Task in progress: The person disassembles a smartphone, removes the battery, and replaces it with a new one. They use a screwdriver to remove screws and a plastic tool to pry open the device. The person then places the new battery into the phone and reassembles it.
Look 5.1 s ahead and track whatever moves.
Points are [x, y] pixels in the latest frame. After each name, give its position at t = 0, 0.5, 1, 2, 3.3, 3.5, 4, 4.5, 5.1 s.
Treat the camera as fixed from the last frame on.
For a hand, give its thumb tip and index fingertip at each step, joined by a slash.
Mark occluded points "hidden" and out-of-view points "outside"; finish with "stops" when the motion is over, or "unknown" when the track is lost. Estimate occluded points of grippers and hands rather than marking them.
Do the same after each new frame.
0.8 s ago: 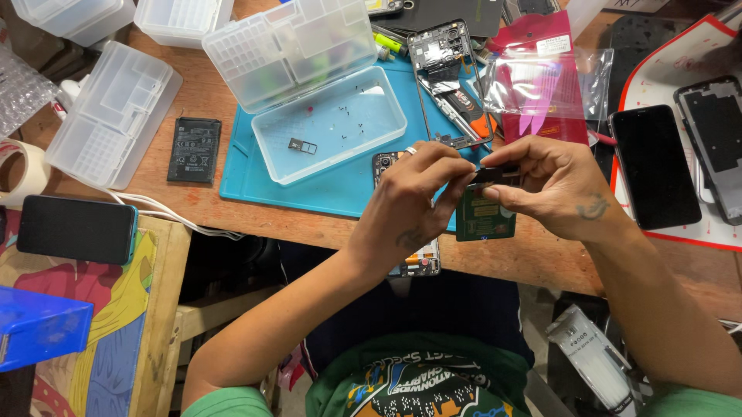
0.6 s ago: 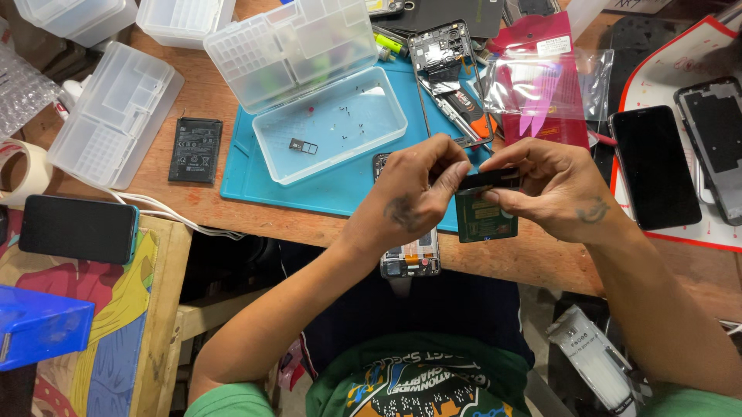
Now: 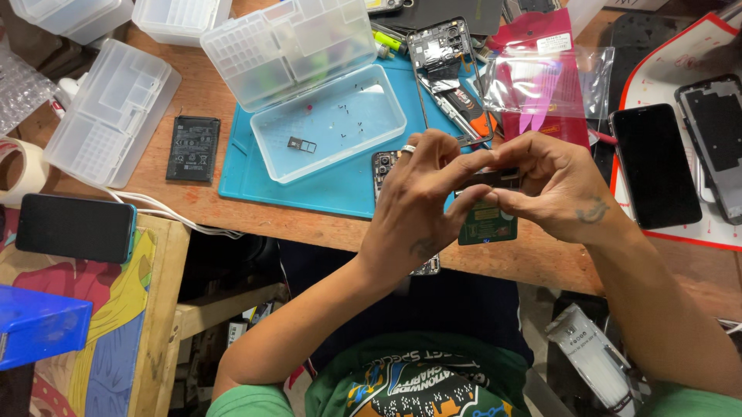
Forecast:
black replacement battery with gold print: [487, 212] [490, 210] [484, 206] [483, 209] [465, 196] [452, 207] [408, 223] [405, 229] [403, 231]
left hand: [482, 193]/[486, 159] [465, 201]/[464, 183] [441, 170]/[447, 155] [442, 197]/[460, 167] [354, 238]/[353, 235] [373, 269]/[366, 265] [390, 269]/[377, 255] [392, 273]/[382, 255] [398, 279]/[389, 259]
right hand: [494, 195]/[491, 162] [490, 197]/[490, 160] [489, 194]/[491, 158] [491, 194]/[491, 156] [484, 174]/[473, 164] [468, 186]/[461, 170] [421, 202]/[423, 181] [415, 214]/[419, 188] [412, 220]/[420, 187]

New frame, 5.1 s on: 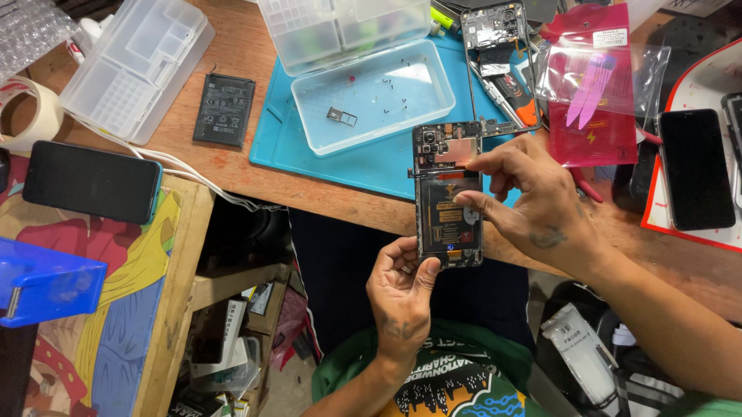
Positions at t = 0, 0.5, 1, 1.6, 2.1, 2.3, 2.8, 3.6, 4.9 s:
black replacement battery with gold print: [449, 212] [449, 209] [456, 208] [462, 213] [465, 216] [466, 216] [462, 219] [458, 219] [462, 208]
opened smartphone with exposed internals: [448, 195] [445, 192] [452, 190] [458, 195] [463, 197] [464, 197] [460, 200] [457, 200] [457, 193]
left hand: [436, 261]/[424, 240] [437, 259]/[422, 241] [436, 217]/[425, 188] [451, 192]/[450, 196] [435, 189]/[451, 198] [456, 196]/[458, 190] [451, 186]/[454, 191] [449, 184]/[452, 188] [461, 210]/[450, 179]
right hand: [460, 201]/[471, 167] [473, 209]/[470, 161] [478, 195]/[471, 173] [471, 187]/[471, 179] [478, 191]/[470, 178] [481, 193]/[474, 177] [474, 195]/[472, 182] [471, 198]/[465, 183] [476, 193]/[468, 171]

